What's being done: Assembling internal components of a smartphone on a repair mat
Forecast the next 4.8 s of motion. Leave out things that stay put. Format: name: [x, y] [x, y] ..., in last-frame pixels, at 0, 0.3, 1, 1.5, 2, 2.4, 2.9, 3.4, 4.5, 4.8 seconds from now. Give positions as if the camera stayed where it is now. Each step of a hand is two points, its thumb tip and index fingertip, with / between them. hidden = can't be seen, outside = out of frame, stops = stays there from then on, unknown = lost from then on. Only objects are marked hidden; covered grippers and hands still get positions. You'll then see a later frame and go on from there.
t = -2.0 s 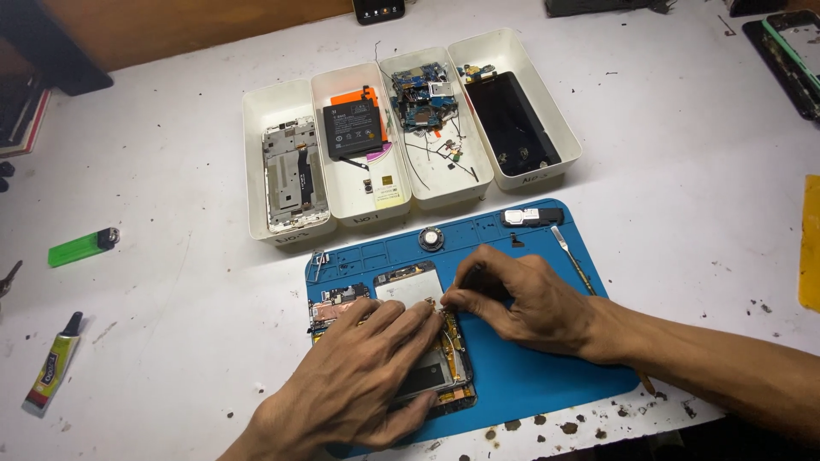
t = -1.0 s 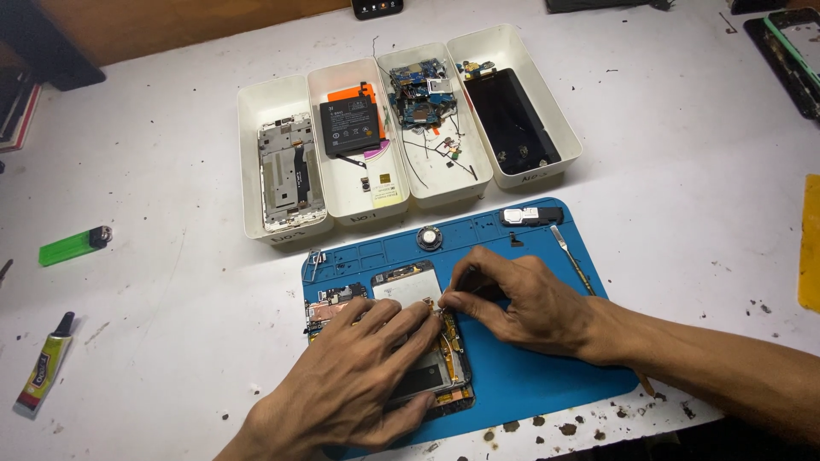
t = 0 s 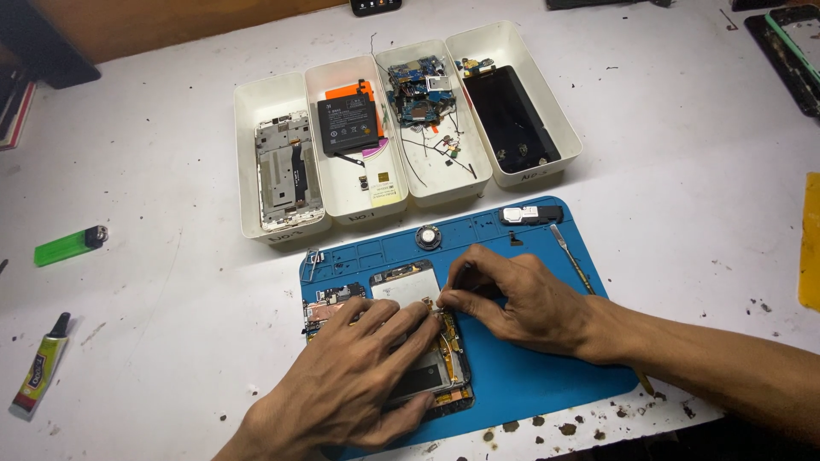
right hand: [447, 305]/[448, 286] [447, 304]/[449, 286] [447, 305]/[448, 286] [449, 310]/[453, 291] [456, 320]/[455, 304] [450, 303]/[449, 281] stops

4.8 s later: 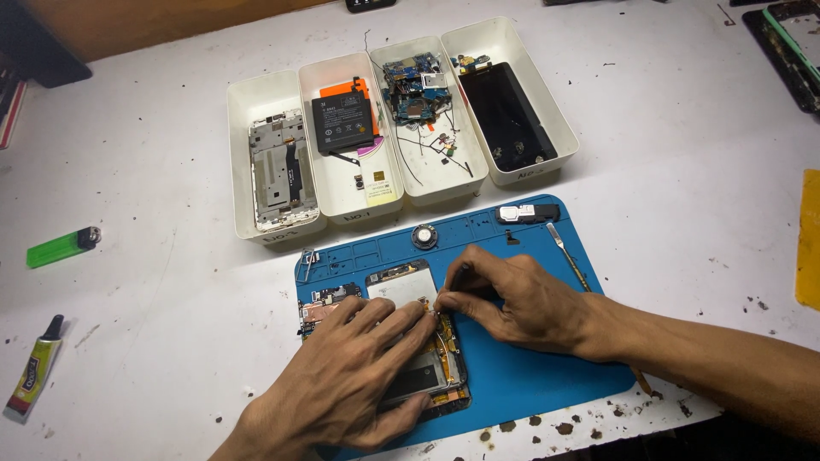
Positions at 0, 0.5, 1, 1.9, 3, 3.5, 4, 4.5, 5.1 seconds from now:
grey phone midframe with orange flex cable: [411, 370] [412, 370] [411, 371] [406, 372] [382, 371] [386, 372] stops
left hand: [434, 398]/[434, 315] [434, 399]/[435, 316] [431, 399]/[431, 319] [430, 400]/[435, 322] [400, 390]/[383, 339] [409, 383]/[407, 339] [412, 393]/[428, 332] [413, 390]/[435, 327] [407, 391]/[435, 341]
right hand: [446, 308]/[445, 286] [445, 305]/[446, 285] [444, 314]/[447, 295] [452, 289]/[446, 276] [469, 362]/[453, 341] [466, 393]/[438, 357] [464, 390]/[447, 356] [463, 399]/[448, 364] [470, 410]/[446, 373]

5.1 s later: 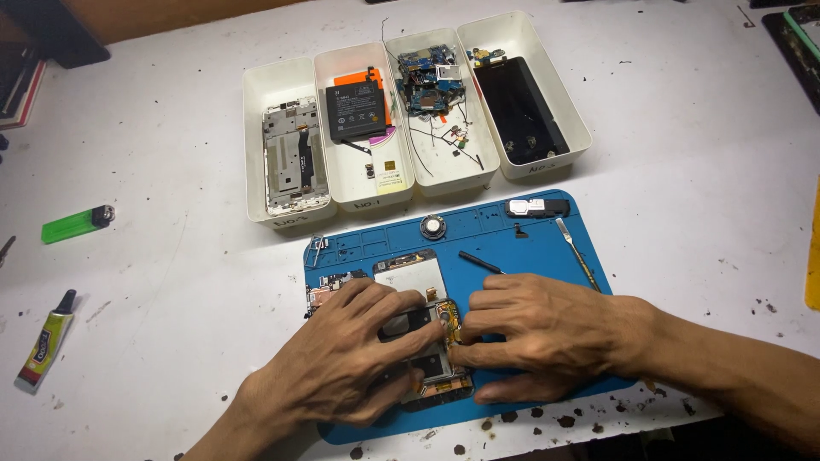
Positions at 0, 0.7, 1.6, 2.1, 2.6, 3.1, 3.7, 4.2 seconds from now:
grey phone midframe with orange flex cable: [397, 356] [397, 358] [400, 358] [391, 356] [395, 349] [401, 304] [416, 222] [414, 237]
left hand: [412, 376]/[442, 328] [414, 373]/[441, 329] [422, 387]/[443, 312] [406, 401]/[420, 290] [402, 396]/[417, 298] [396, 367]/[338, 224] [435, 317]/[389, 224] [420, 313]/[392, 234]
right hand: [475, 396]/[452, 360] [479, 397]/[451, 365] [493, 345]/[474, 335] [485, 372]/[456, 347] [468, 319]/[438, 280] [478, 303]/[445, 277] [468, 291]/[465, 253] [466, 309]/[458, 260]

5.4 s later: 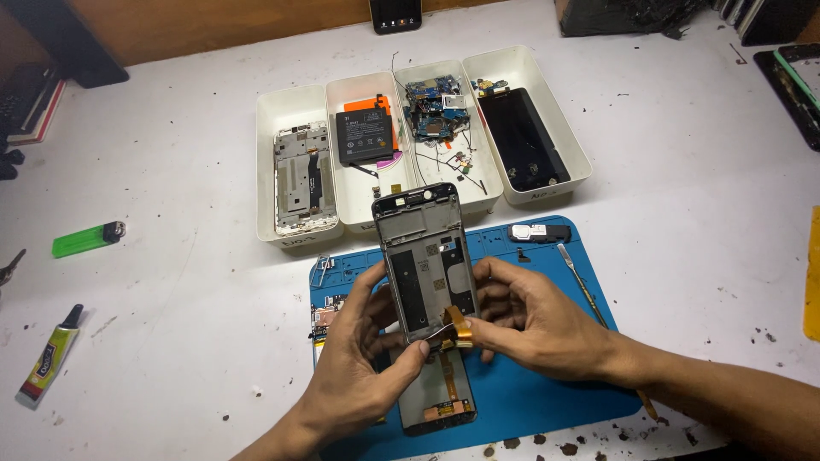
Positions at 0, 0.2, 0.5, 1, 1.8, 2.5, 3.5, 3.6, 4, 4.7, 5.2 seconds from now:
grey phone midframe with orange flex cable: [427, 266] [429, 267] [433, 268] [433, 265] [429, 266] [429, 265] [414, 267] [414, 267] [413, 271] stops
left hand: [426, 342]/[403, 259] [429, 345]/[407, 260] [430, 345]/[408, 261] [427, 339]/[403, 258] [437, 347]/[396, 254] [435, 338]/[395, 256] [436, 345]/[385, 262] [437, 347]/[386, 263] [432, 341]/[384, 270] [424, 337]/[365, 253] [437, 346]/[370, 254]
right hand: [462, 325]/[459, 305] [456, 327]/[445, 304] [456, 329]/[438, 300] [458, 328]/[437, 293] [471, 322]/[447, 289] [460, 334]/[446, 285] [473, 346]/[468, 314] [475, 346]/[471, 314] [471, 349]/[469, 315] [469, 351]/[466, 325] [468, 349]/[463, 319]

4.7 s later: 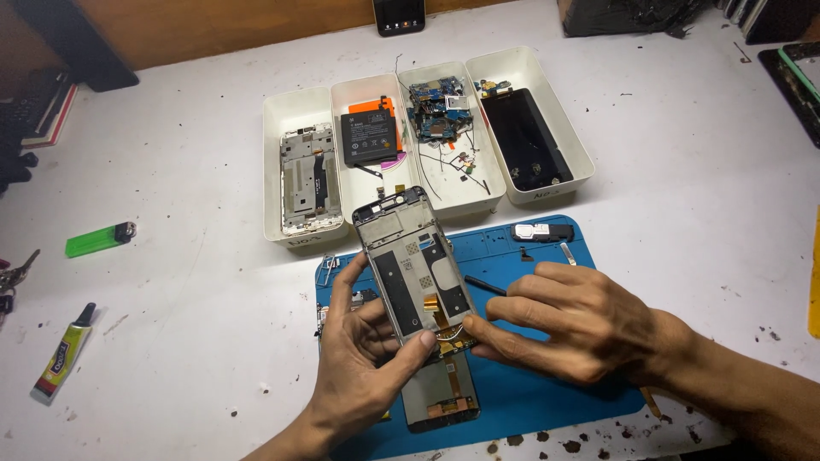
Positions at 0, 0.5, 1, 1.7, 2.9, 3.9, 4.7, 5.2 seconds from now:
grey phone midframe with orange flex cable: [414, 270] [414, 276] [414, 275] [416, 273] [443, 294] [461, 314] [470, 321] [474, 340]
left hand: [429, 336]/[370, 253] [441, 345]/[375, 254] [436, 338]/[379, 257] [437, 339]/[376, 257] [429, 331]/[423, 286] [449, 357]/[441, 304] [366, 298]/[379, 280] [317, 280]/[321, 264]
right hand: [473, 349]/[470, 324] [472, 348]/[467, 318] [474, 348]/[462, 326] [476, 365]/[470, 322] [469, 346]/[442, 299] [465, 324]/[447, 310] [473, 294]/[463, 288] [470, 319]/[462, 277]

